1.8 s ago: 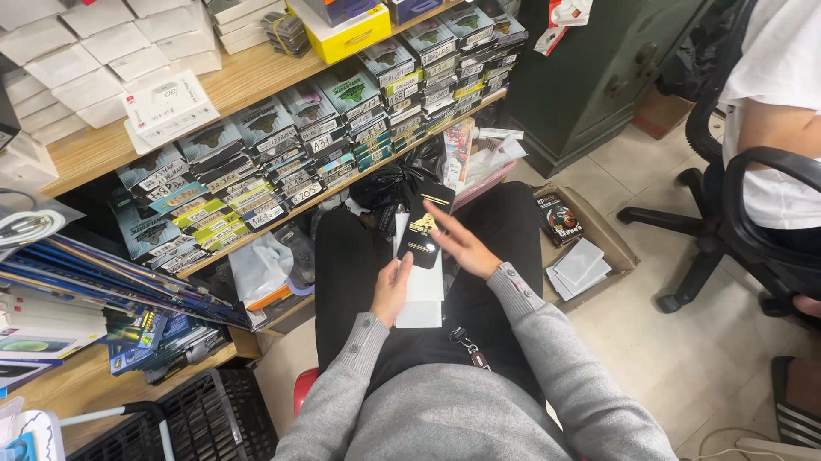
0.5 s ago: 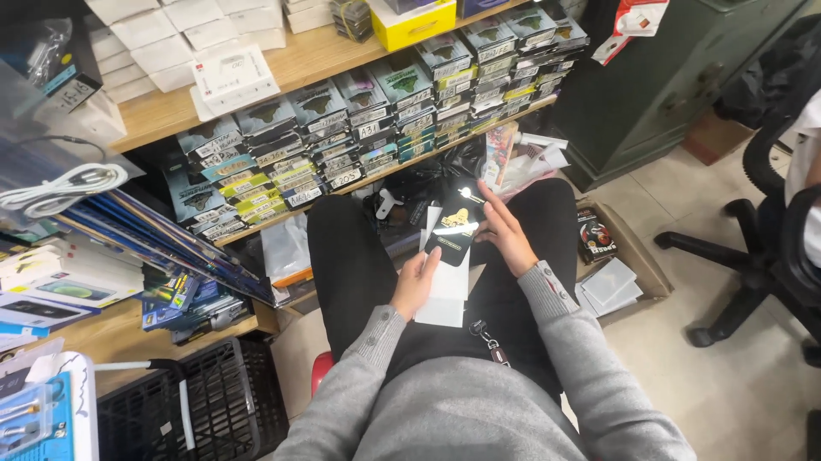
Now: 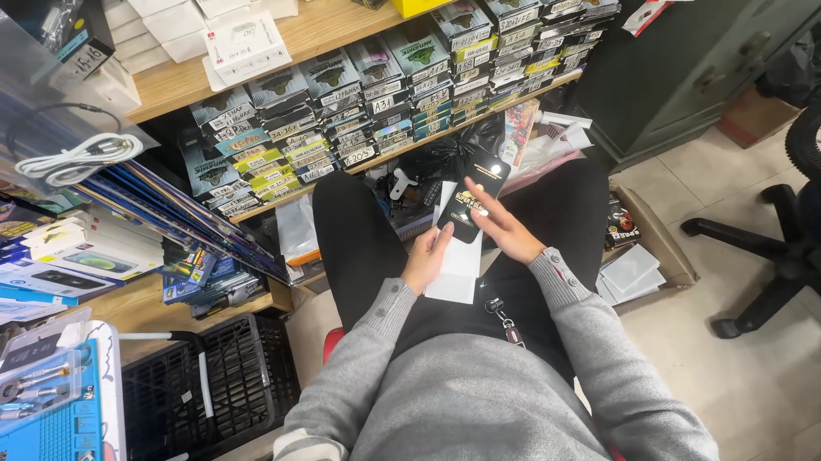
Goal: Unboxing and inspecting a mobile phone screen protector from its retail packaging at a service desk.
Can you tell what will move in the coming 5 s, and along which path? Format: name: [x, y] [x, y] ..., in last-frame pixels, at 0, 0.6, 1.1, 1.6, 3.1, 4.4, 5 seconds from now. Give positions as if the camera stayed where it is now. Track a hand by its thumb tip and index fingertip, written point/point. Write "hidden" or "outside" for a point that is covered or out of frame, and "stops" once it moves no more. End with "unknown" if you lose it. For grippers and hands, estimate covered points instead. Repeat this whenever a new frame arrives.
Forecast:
left hand: [454, 222]/[454, 248] [452, 232]/[453, 253] [454, 231]/[454, 252] [439, 228]/[446, 243] [454, 230]/[454, 254] [450, 229]/[449, 253] [455, 233]/[454, 256]
right hand: [470, 210]/[465, 178] [480, 201]/[462, 208] [504, 185]/[503, 157] [458, 235]/[447, 215] [514, 182]/[515, 153] [472, 220]/[453, 215] [495, 192]/[501, 157]

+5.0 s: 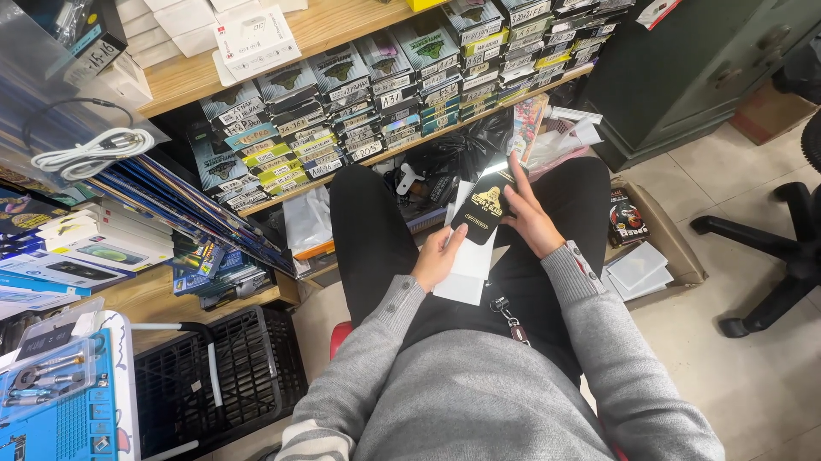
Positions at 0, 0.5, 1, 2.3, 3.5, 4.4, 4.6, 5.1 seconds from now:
black screen protector with gold logo: [489, 200] [481, 192] [480, 192] [477, 212] [517, 171] [506, 179] [496, 187] [491, 196]
stack of white paper sleeves: [458, 288] [458, 284] [458, 282] [448, 284] [448, 225] stops
left hand: [463, 228]/[461, 251] [457, 224]/[457, 248] [453, 222]/[456, 244] [466, 220]/[474, 223] [475, 229]/[471, 230] stops
right hand: [504, 187]/[511, 152] [472, 225]/[466, 187] [473, 227]/[456, 213] [475, 214]/[471, 204] [522, 177]/[524, 169] [514, 180]/[513, 169] [501, 188]/[498, 175] [504, 195]/[519, 158]

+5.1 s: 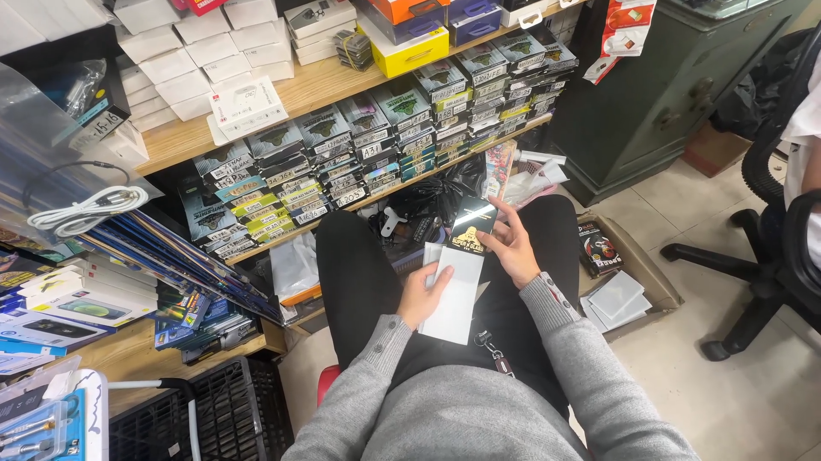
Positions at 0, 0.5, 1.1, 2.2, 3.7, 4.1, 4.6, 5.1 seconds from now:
white paper sleeve: [453, 295] [454, 295] [452, 293] [460, 258] [620, 301] stops
stack of white paper sleeves: [431, 259] [430, 259] [429, 257] [440, 314] [439, 284] [442, 283] [449, 283] [452, 278]
left hand: [456, 267]/[453, 267] [456, 267]/[452, 268] [453, 265]/[452, 266] [450, 262]/[438, 259] [438, 265]/[446, 262] [441, 269]/[446, 256] [450, 267]/[443, 245] [461, 271]/[453, 268]
right hand: [481, 234]/[492, 200] [478, 234]/[481, 209] [473, 239]/[471, 228] [457, 267]/[457, 253] [590, 309]/[597, 315] [567, 195]/[564, 194] [463, 245]/[461, 236] [484, 225]/[479, 225]

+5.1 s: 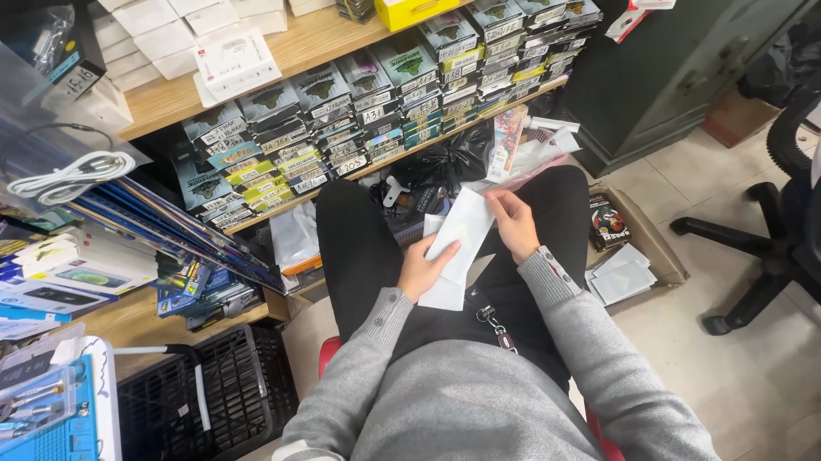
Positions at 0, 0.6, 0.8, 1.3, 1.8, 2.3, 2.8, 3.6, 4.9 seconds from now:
stack of white paper sleeves: [454, 250] [462, 250] [459, 248] [451, 245] [454, 263] [454, 266] [450, 262] stops
black screen protector with gold logo: hidden [499, 196] [492, 187] [522, 180] [474, 209] [469, 209] [458, 205] [448, 198] [459, 203]
left hand: [463, 242]/[456, 239] [468, 246]/[459, 256] [462, 240]/[456, 253] [448, 231]/[447, 239] [460, 236]/[458, 252] [462, 240]/[460, 257] [454, 232]/[452, 254] [439, 228]/[441, 246] [450, 233]/[449, 250]
right hand: [489, 195]/[484, 194] [508, 183]/[499, 188] [494, 190]/[486, 197] [554, 162]/[549, 176] [492, 196]/[486, 197] [491, 199]/[513, 165] [471, 222]/[471, 182] [468, 225]/[448, 223] [455, 242]/[436, 230]

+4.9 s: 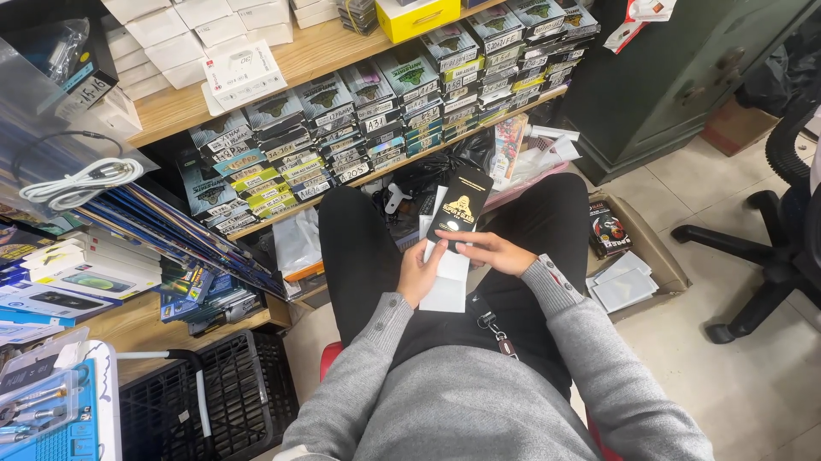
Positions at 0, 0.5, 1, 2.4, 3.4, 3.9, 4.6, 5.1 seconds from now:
black screen protector with gold logo: [459, 209] [473, 220] [470, 217] [471, 217] [470, 215] [463, 213] [443, 201] [456, 206]
right hand: [455, 247]/[436, 235] [504, 194]/[490, 181] [477, 213]/[474, 183] [481, 211]/[479, 180] [498, 197]/[482, 190] [481, 207]/[477, 177] [453, 253]/[437, 236] [477, 216]/[459, 219]

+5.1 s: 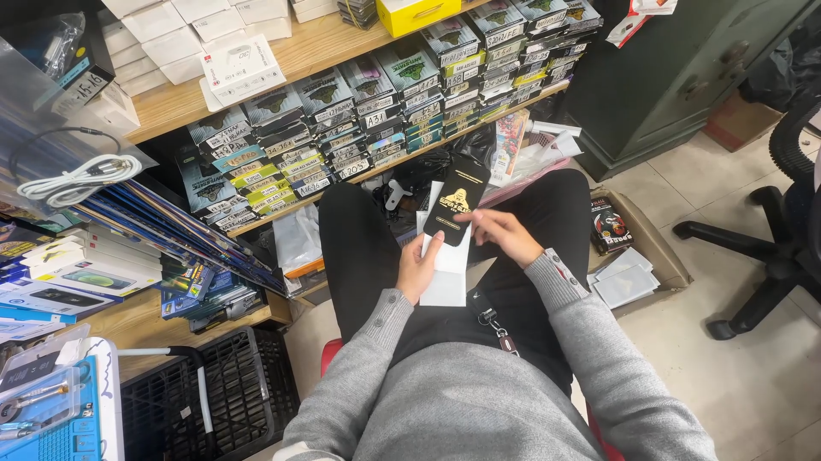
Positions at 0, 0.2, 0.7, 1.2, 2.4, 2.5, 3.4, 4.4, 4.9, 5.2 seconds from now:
right hand: [477, 213]/[460, 215] [502, 193]/[485, 186] [477, 207]/[468, 182] [459, 237]/[439, 232] [454, 240]/[439, 220] [453, 243]/[437, 226] [495, 194]/[493, 171] [472, 220]/[457, 208] [474, 215]/[477, 176] [454, 251]/[441, 210]

